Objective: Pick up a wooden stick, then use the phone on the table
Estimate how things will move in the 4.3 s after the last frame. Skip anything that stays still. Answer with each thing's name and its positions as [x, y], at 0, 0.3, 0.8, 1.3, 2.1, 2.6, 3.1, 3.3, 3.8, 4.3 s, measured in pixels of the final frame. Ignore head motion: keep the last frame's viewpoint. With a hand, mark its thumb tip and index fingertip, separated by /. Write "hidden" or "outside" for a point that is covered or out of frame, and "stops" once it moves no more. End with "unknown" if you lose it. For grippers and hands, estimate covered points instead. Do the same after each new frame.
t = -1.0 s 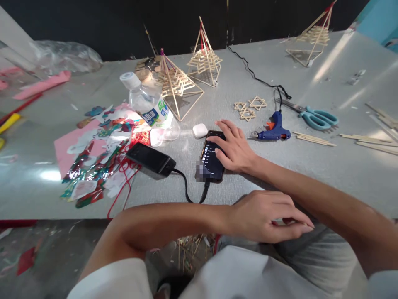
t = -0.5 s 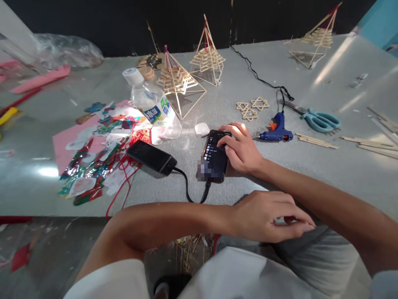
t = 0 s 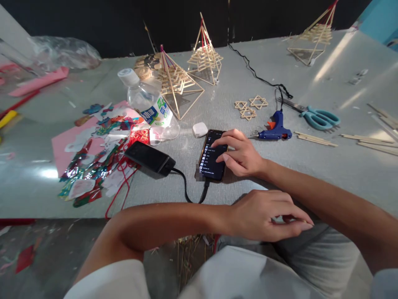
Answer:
left hand: [310, 228]/[310, 227] [310, 228]/[309, 226] [309, 228]/[309, 226] [310, 228]/[310, 226] [310, 228]/[309, 226] [309, 228]/[308, 227] [301, 252]/[308, 252] [297, 255]/[306, 256] [298, 254]/[305, 254] [303, 257]/[307, 252]
right hand: [223, 158]/[217, 164] [224, 149]/[217, 157] [221, 171]/[217, 174] [225, 170]/[218, 174] [221, 152]/[221, 161] [222, 154]/[221, 163] [214, 185]/[224, 183] [219, 182]/[222, 181] [221, 181]/[209, 177] [226, 171]/[217, 172]

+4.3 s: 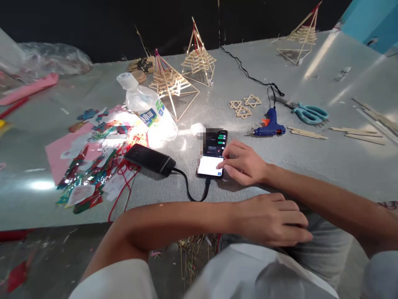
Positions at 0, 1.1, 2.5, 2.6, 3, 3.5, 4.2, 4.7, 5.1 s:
left hand: [302, 242]/[306, 238] [301, 236]/[306, 235] [307, 238]/[306, 229] [309, 241]/[303, 231] [309, 247]/[294, 234] [307, 243]/[306, 231] [302, 240]/[305, 236] [310, 247]/[301, 235] [312, 249]/[295, 235]
right hand: [226, 167]/[217, 169] [222, 166]/[211, 164] [224, 166]/[214, 165] [224, 166]/[214, 165] [224, 167]/[213, 165] [223, 166]/[212, 165] [218, 168]/[206, 164] [219, 168]/[206, 164] [222, 169]/[210, 167]

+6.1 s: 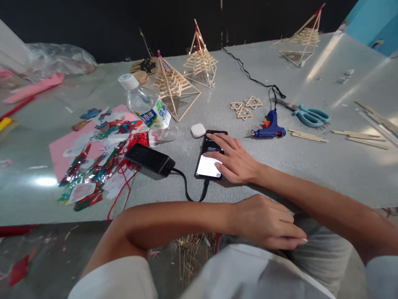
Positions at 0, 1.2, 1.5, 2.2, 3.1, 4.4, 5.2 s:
left hand: [305, 245]/[301, 237] [304, 248]/[297, 240] [305, 248]/[297, 239] [305, 250]/[298, 240] [303, 247]/[298, 239] [300, 253]/[295, 239] [300, 257]/[289, 247]
right hand: [215, 165]/[204, 156] [225, 170]/[211, 167] [226, 169]/[214, 168] [217, 169]/[202, 158] [234, 166]/[221, 163] [231, 174]/[217, 170] [233, 157]/[222, 151]

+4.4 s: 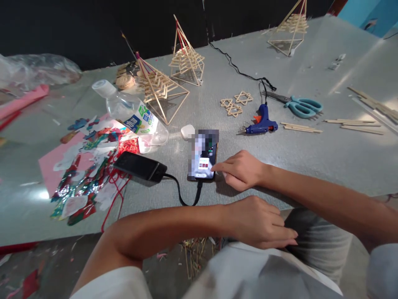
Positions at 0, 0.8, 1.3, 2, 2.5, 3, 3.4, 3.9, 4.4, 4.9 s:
short wooden stick: hidden hidden hidden hidden hidden hidden [287, 243] [287, 244] [287, 245] [295, 237]
left hand: [298, 249]/[293, 235] [297, 253]/[287, 244] [292, 243]/[295, 237] [297, 248]/[288, 242] [291, 243]/[286, 241] [295, 252]/[282, 241] [299, 258]/[271, 240] [293, 245]/[294, 237] [298, 256]/[272, 240] [297, 244]/[292, 234]
right hand: [224, 174]/[210, 171] [225, 156]/[214, 151] [223, 154]/[214, 143] [225, 154]/[217, 148] [219, 172]/[204, 166] [223, 158]/[213, 154] [219, 182]/[203, 179] [218, 181]/[202, 175] [221, 158]/[212, 149] [222, 157]/[212, 148]

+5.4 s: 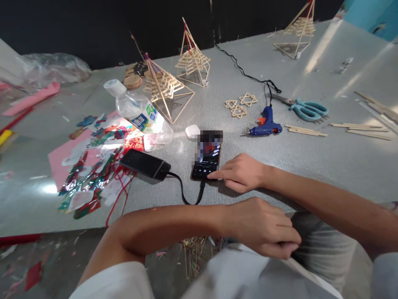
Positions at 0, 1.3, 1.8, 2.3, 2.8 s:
short wooden stick: hidden [305, 238] [300, 239] [297, 239] [293, 203]
left hand: [293, 243]/[288, 243] [304, 245]/[300, 236] [309, 252]/[294, 238] [308, 252]/[290, 235] [301, 213]/[297, 209]
right hand: [223, 180]/[206, 177] [222, 162]/[212, 155] [221, 165]/[211, 157] [222, 166]/[213, 161] [276, 192]/[260, 196]

